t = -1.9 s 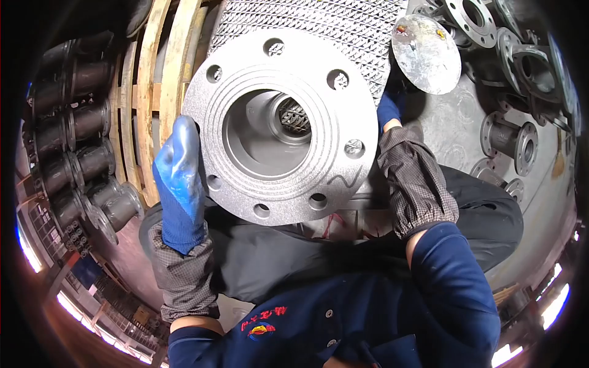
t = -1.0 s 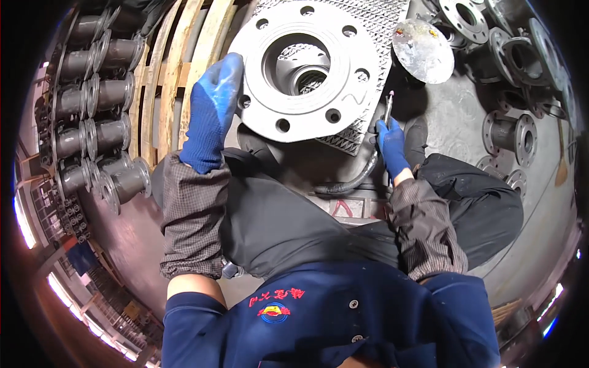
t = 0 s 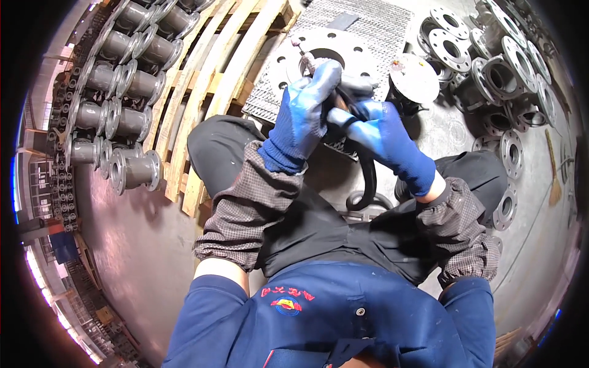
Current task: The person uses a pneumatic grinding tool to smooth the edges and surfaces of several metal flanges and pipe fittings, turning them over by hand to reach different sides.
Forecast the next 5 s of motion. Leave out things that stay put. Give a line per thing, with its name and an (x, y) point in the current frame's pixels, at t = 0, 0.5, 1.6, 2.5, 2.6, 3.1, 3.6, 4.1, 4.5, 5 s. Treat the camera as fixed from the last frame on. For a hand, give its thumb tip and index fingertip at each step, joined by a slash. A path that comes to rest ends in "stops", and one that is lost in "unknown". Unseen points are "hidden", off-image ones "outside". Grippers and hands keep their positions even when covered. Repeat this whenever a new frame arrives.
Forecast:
grey flanged cast pipe fitting: (324, 57) (324, 57) (322, 90) (322, 96) (323, 96) (315, 89) (313, 86) (311, 87) (311, 81) (299, 74)
pneumatic pencil grinder with black hose: (318, 78) (391, 50) (394, 109) (390, 108) (391, 104) (389, 108) (385, 106) (380, 103) (373, 99) (395, 41)
thin flat metal scraper blade: (348, 99) (401, 48) (423, 123) (395, 130) (399, 124) (405, 123) (400, 121) (385, 128) (381, 111) (432, 26)
left hand: (343, 83)/(352, 72) (275, 45)/(279, 54) (357, 64)/(343, 49) (357, 60)/(343, 45) (357, 60)/(343, 45) (353, 56)/(341, 42) (347, 59)/(338, 47) (339, 53)/(332, 43) (329, 44)/(327, 39) (305, 34)/(308, 28)
right hand: (335, 117)/(338, 123) (384, 55)/(381, 62) (425, 125)/(401, 100) (420, 113)/(405, 104) (420, 115)/(405, 105) (415, 120)/(399, 103) (418, 114)/(396, 97) (405, 106)/(390, 98) (395, 102)/(376, 90) (413, 53)/(403, 48)

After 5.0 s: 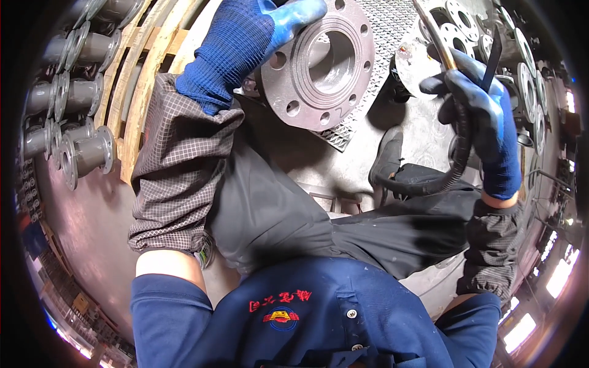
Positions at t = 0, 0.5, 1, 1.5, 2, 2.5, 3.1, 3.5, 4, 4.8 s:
grey flanged cast pipe fitting: (315, 63) (304, 17) (304, 17) (326, 65) (305, 75) (321, 94) (320, 97) (326, 97) (318, 94) (314, 94)
pneumatic pencil grinder with black hose: (442, 51) (280, 13) (279, 9) (388, 87) (381, 79) stops
thin flat metal scraper blade: (492, 60) outside (278, 31) (328, 50) (377, 77) (373, 79) (359, 75) (367, 82) (362, 71) (362, 82)
left hand: (332, 2)/outside (288, 11)/outside outside (330, 6)/(342, 1) (330, 4)/outside (353, 11)/(352, 1) (338, 7)/(332, 5) (351, 6)/(344, 1) (343, 0)/outside outside
right hand: (462, 78)/(443, 57) (318, 25)/(272, 59) (306, 46)/(321, 44) (386, 99)/(391, 97) (407, 86)/(400, 69) (399, 80)/(406, 79) (388, 80)/(396, 75) (401, 83)/(411, 82) (399, 73)/(409, 72) (402, 76)/(409, 74)

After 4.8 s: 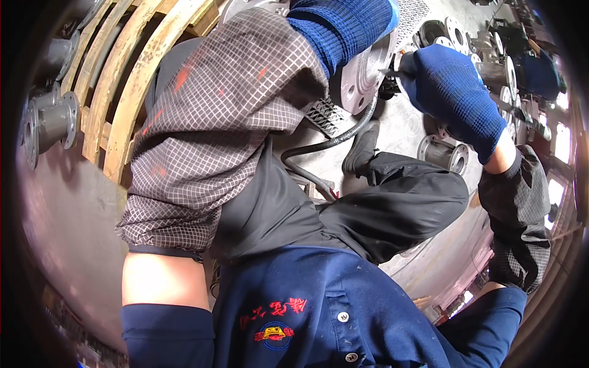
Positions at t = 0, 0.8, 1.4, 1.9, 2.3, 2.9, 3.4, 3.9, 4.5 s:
grey flanged cast pipe fitting: (357, 74) (340, 44) (302, 32) (343, 42) (353, 41) (325, 39) (285, 40) (305, 62) (284, 43)
thin flat metal scraper blade: (392, 74) (429, 45) (367, 24) (420, 26) (419, 14) (399, 57) stops
left hand: outside outside outside outside (358, 65)/outside (278, 63)/outside (237, 60)/(223, 19) (275, 88)/(264, 10) (244, 47)/(230, 3)
right hand: (418, 76)/(423, 75) (425, 34)/(407, 26) (356, 26)/(351, 13) (415, 31)/(401, 35) (426, 25)/(401, 28) (398, 66)/(380, 67) (357, 63)/(344, 58) (356, 112)/(351, 106) (357, 71)/(345, 64)

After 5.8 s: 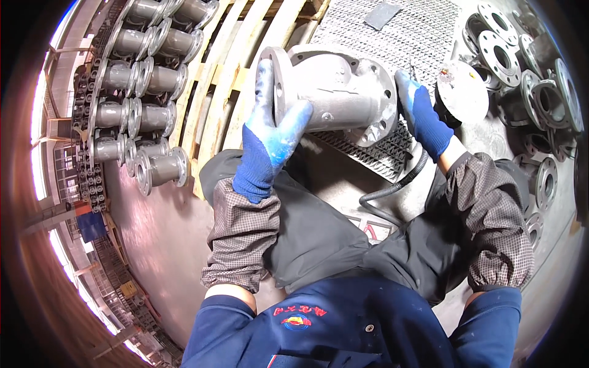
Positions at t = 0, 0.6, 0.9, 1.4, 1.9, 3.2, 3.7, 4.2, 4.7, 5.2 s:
grey flanged cast pipe fitting: (329, 96) (333, 78) (326, 90) (326, 106) (318, 99) (327, 99) (329, 97) (331, 98) (330, 100) (327, 105)
pneumatic pencil grinder with black hose: (414, 77) (414, 77) (414, 77) (420, 102) (327, 83) (389, 71) (399, 74) (405, 87) (407, 84) (396, 93)
thin flat metal scraper blade: (409, 89) (409, 89) (409, 89) hidden hidden (409, 75) (416, 78) (421, 89) (423, 88) (412, 110)
left hand: (306, 104)/(265, 64) (311, 62)/(276, 31) (292, 75)/(267, 50) (288, 73)/(285, 50) (277, 61)/(278, 35) (298, 65)/(298, 43) (293, 63)/(298, 43) (294, 64)/(296, 43) (291, 65)/(292, 44) (275, 82)/(276, 59)
right hand: (388, 81)/(391, 78) (396, 82)/(393, 91) (393, 99)/(391, 109) (419, 120)/(433, 122) (364, 126)/(370, 99) (405, 84)/(394, 73) (413, 84)/(403, 76) (419, 97)/(412, 90) (421, 93)/(416, 84) (403, 112)/(398, 95)

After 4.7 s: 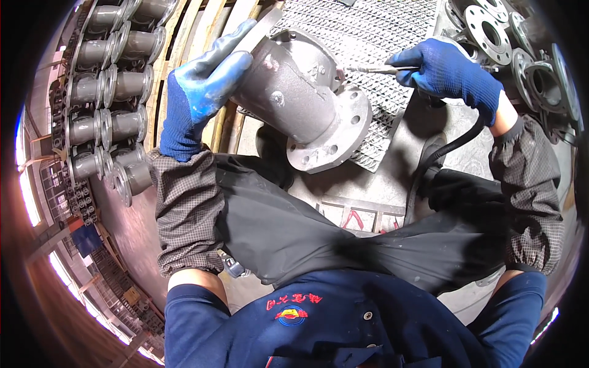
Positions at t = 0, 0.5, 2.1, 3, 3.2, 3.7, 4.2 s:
grey flanged cast pipe fitting: (293, 94) (291, 99) (290, 102) (279, 103) (291, 93) (272, 113) (282, 102)
pneumatic pencil grinder with black hose: (382, 70) (367, 83) (365, 61) (364, 125) (364, 135) (359, 130) (370, 72)
thin flat metal scraper blade: (403, 68) (391, 94) (390, 61) (377, 122) (378, 113) (376, 94) (396, 70)
left hand: (243, 61)/(245, 35) (228, 82)/(229, 54) (228, 92)/(229, 54) (222, 103)/(210, 68) (231, 102)/(213, 59) (209, 114)/(213, 86) (254, 87)/(214, 49)
right hand: (401, 75)/(394, 65) (381, 97)/(374, 78) (395, 67)/(377, 57) (365, 121)/(358, 122) (361, 111)/(353, 113) (347, 118)/(344, 100) (369, 94)/(366, 78)

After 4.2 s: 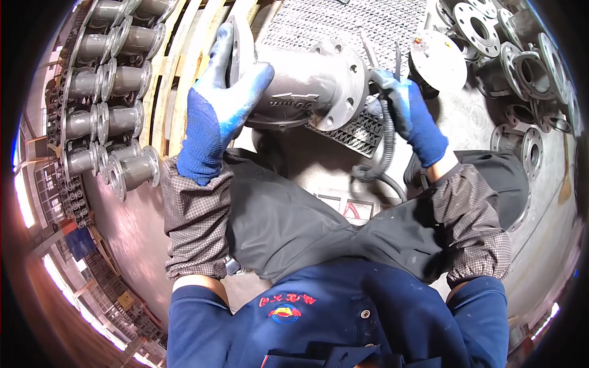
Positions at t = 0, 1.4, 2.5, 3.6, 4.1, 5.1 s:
grey flanged cast pipe fitting: (293, 85) (304, 89) (316, 90) stops
pneumatic pencil grinder with black hose: (375, 63) (405, 100) (405, 109) (399, 111) (403, 111) (406, 116)
thin flat metal scraper blade: (398, 63) (427, 96) (426, 106) (419, 109) (424, 109) (427, 113)
left hand: (267, 68)/(227, 32) (260, 82)/(264, 29) (273, 87)/(284, 33) (272, 90)/(281, 33) (274, 88)/(284, 30) (274, 88)/(273, 33)
right hand: (374, 83)/(370, 69) (438, 102)/(415, 97) (434, 110)/(417, 106) (428, 113)/(411, 107) (433, 107)/(415, 105) (427, 115)/(412, 110)

